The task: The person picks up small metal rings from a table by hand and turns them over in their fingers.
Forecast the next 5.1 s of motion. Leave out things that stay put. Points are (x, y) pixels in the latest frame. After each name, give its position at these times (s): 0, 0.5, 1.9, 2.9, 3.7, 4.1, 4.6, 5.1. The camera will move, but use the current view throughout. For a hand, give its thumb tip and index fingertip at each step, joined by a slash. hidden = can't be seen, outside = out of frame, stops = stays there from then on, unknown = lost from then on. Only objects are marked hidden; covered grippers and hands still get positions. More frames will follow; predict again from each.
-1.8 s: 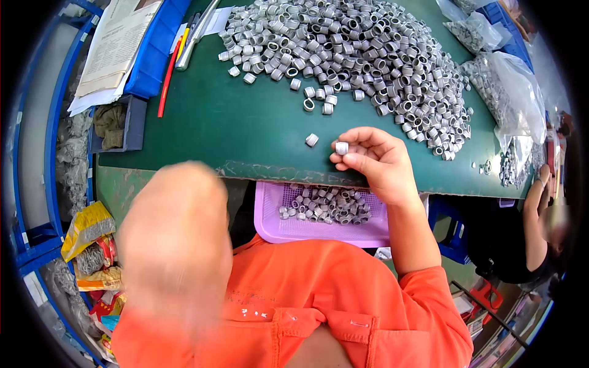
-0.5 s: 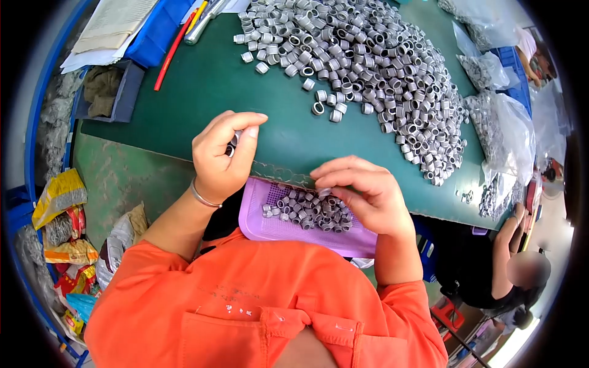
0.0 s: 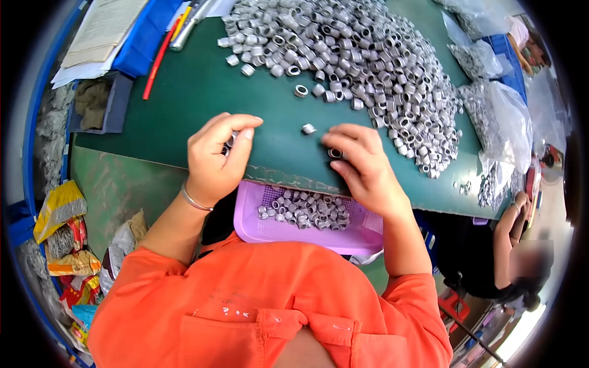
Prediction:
handful of metal rings: (229, 144) hidden (256, 134) (255, 138) (254, 137) (261, 159) (244, 157) (245, 155)
small metal ring: (335, 153) (344, 157) (292, 153) (292, 153) (292, 153) (292, 153) (290, 153) (326, 177)
small metal ring: hidden (358, 148) (361, 168) hidden hidden hidden hidden hidden
small metal ring: hidden (332, 142) (332, 142) (332, 144) (341, 200) hidden hidden hidden
left hand: (246, 127)/(256, 122) (293, 147)/(300, 142) (279, 122)/(284, 115) (280, 126)/(282, 121) (279, 122)/(282, 118) (283, 153)/(285, 147) (264, 149)/(264, 147) (271, 152)/(274, 148)
right hand: (340, 160)/(333, 140) (356, 154)/(360, 139) (362, 177)/(364, 158) (337, 161)/(335, 152) (349, 192)/(342, 193) (349, 157)/(349, 139) (298, 156)/(292, 140) (331, 182)/(320, 166)

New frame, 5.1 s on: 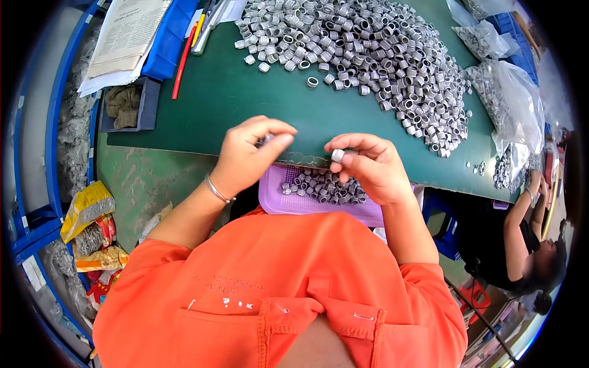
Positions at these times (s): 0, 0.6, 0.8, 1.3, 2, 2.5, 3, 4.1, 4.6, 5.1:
handful of metal rings: (266, 140) (242, 108) (249, 111) (268, 118) (294, 128) stops
cluster of metal rings: hidden hidden (258, 47) (319, 93) (348, 114) stops
small metal ring: hidden hidden hidden hidden (384, 138) (386, 161) (387, 168) hidden hidden hidden
small metal ring: hidden hidden hidden hidden hidden hidden hidden (368, 146) (362, 173) hidden
small metal ring: hidden hidden hidden hidden hidden hidden hidden (355, 144) (355, 144) (364, 155)
left hand: (288, 136)/(290, 132) (260, 103)/(257, 81) (233, 55)/(229, 37) (310, 108)/(314, 83) (307, 119)/(312, 99) (307, 117)/(312, 103) (307, 117)/(312, 104) (307, 118)/(312, 106) stops
right hand: (341, 159)/(331, 146) (332, 146)/(325, 137) (260, 52)/(249, 41) (321, 117)/(318, 92) (382, 142)/(389, 131) (391, 161)/(384, 149) (396, 168)/(385, 160) (365, 153)/(370, 140) (368, 175)/(369, 168) (366, 162)/(370, 145)

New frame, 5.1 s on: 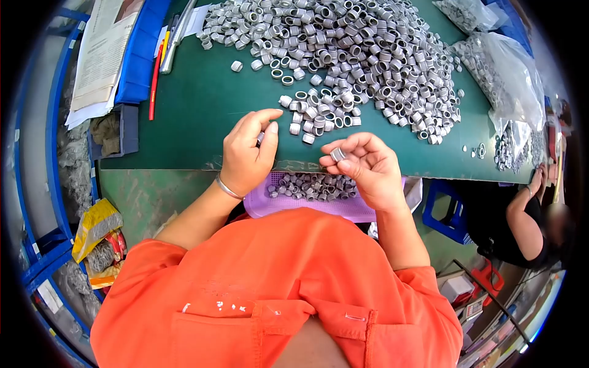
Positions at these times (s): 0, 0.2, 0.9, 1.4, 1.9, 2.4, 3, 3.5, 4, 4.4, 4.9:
small metal ring: (356, 121) (356, 121) (350, 151) hidden hidden hidden hidden hidden hidden hidden hidden
small metal ring: (339, 122) (339, 122) (339, 122) (343, 126) (350, 156) hidden hidden hidden hidden hidden hidden
small metal ring: hidden hidden hidden hidden hidden hidden (355, 121) (354, 155) hidden hidden hidden
right hand: (341, 161)/(344, 144) (344, 156)/(337, 150) (351, 159)/(352, 143) (346, 136)/(351, 130) (353, 155)/(353, 145) (352, 137)/(357, 124) (353, 138)/(353, 126) (357, 163)/(367, 150) (346, 137)/(350, 122) (339, 166)/(332, 163) (334, 140)/(338, 126)

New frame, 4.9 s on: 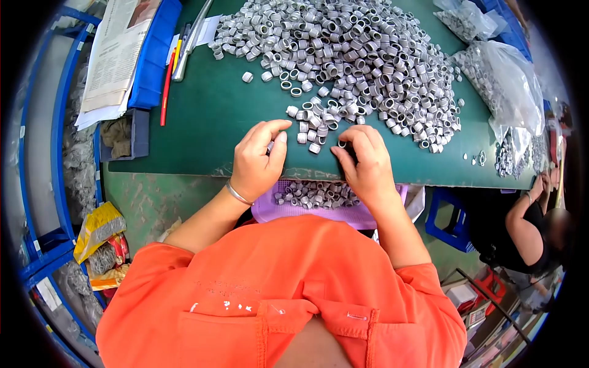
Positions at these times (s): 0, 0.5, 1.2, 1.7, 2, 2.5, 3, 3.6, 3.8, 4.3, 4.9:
handful of metal rings: (271, 146) (286, 162) (284, 176) (274, 160) (295, 154) (303, 161) hidden hidden hidden hidden hidden
small metal ring: (342, 144) (336, 154) (316, 170) hidden hidden hidden hidden hidden hidden hidden hidden
small metal ring: hidden hidden hidden (333, 143) (331, 151) (331, 158) (313, 154) hidden hidden hidden hidden
small metal ring: hidden hidden hidden hidden hidden hidden (330, 134) (319, 171) stops
left hand: (283, 135)/(286, 125) (307, 159)/(308, 144) (304, 175)/(304, 170) (277, 145)/(284, 141) (315, 155)/(316, 148) (321, 157)/(325, 167) (306, 150)/(313, 164) (321, 178)/(313, 172) (324, 183)/(313, 175) (322, 181)/(317, 172) (318, 178)/(311, 172)
right hand: (339, 149)/(344, 136) (335, 162)/(335, 143) (326, 167)/(323, 155) (329, 150)/(342, 137) (328, 157)/(356, 130) (328, 166)/(351, 130) (339, 143)/(335, 132) (317, 179)/(321, 163) (320, 181)/(323, 169) (332, 176)/(327, 169) (320, 180)/(328, 146)

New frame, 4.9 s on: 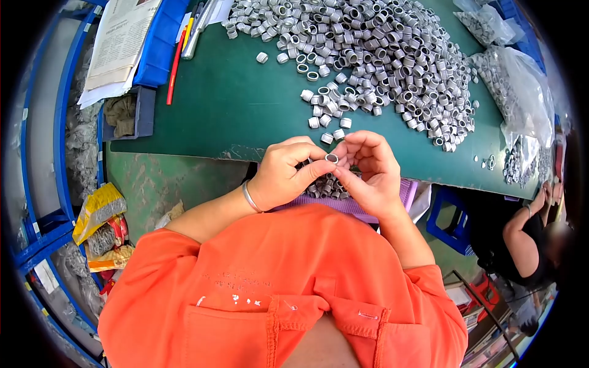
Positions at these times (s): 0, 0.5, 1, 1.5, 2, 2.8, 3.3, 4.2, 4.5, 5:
handful of metal rings: hidden hidden hidden hidden hidden hidden (280, 137) (263, 123) (263, 126) (263, 130)
small metal ring: (331, 159) (331, 163) (356, 151) (352, 156) hidden hidden hidden hidden hidden hidden
small metal ring: (339, 134) (339, 134) (339, 134) (339, 134) (339, 134) (339, 134) (353, 143) (350, 150) (344, 151) (266, 110)
left hand: (332, 167)/(325, 160) (331, 169)/(323, 164) (312, 132)/(310, 151) (310, 128)/(308, 144) (308, 129)/(308, 142) (300, 124)/(304, 140) (302, 132)/(305, 135) (286, 114)/(288, 116) (315, 150)/(314, 132) (262, 106)/(279, 107)
right hand: (334, 170)/(345, 134) (333, 173)/(335, 148) (363, 152)/(350, 140) (357, 155)/(348, 145) (355, 154)/(346, 144) (353, 146)/(354, 138) (356, 146)/(352, 129) (362, 149)/(357, 139) (353, 150)/(351, 141) (324, 147)/(330, 132)

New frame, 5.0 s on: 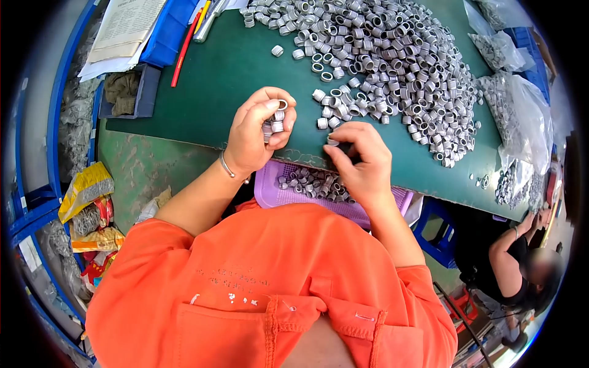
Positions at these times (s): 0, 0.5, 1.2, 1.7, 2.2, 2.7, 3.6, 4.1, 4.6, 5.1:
handful of metal rings: (273, 124) (275, 123) (277, 126) (279, 126) (280, 128) (296, 135) (289, 130) (285, 127) (286, 127) (290, 131)
small metal ring: hidden hidden (356, 140) (372, 138) (373, 142) hidden hidden hidden hidden hidden
small metal ring: hidden hidden (341, 136) (341, 136) (341, 136) (341, 136) (341, 136) (348, 144) (353, 147) (357, 144)
left hand: (276, 100)/(292, 103) (274, 98)/(293, 102) (276, 102)/(293, 104) (279, 101)/(295, 105) (283, 106)/(299, 106) (307, 106)/(317, 115) unknown
right hand: (331, 149)/(339, 135) (343, 160)/(324, 145) (356, 145)/(353, 128) (372, 146)/(374, 127) (375, 151)/(371, 134) (346, 163)/(350, 151) (366, 159)/(371, 152) (343, 150)/(356, 132) (345, 155)/(357, 143) (354, 157)/(365, 138)

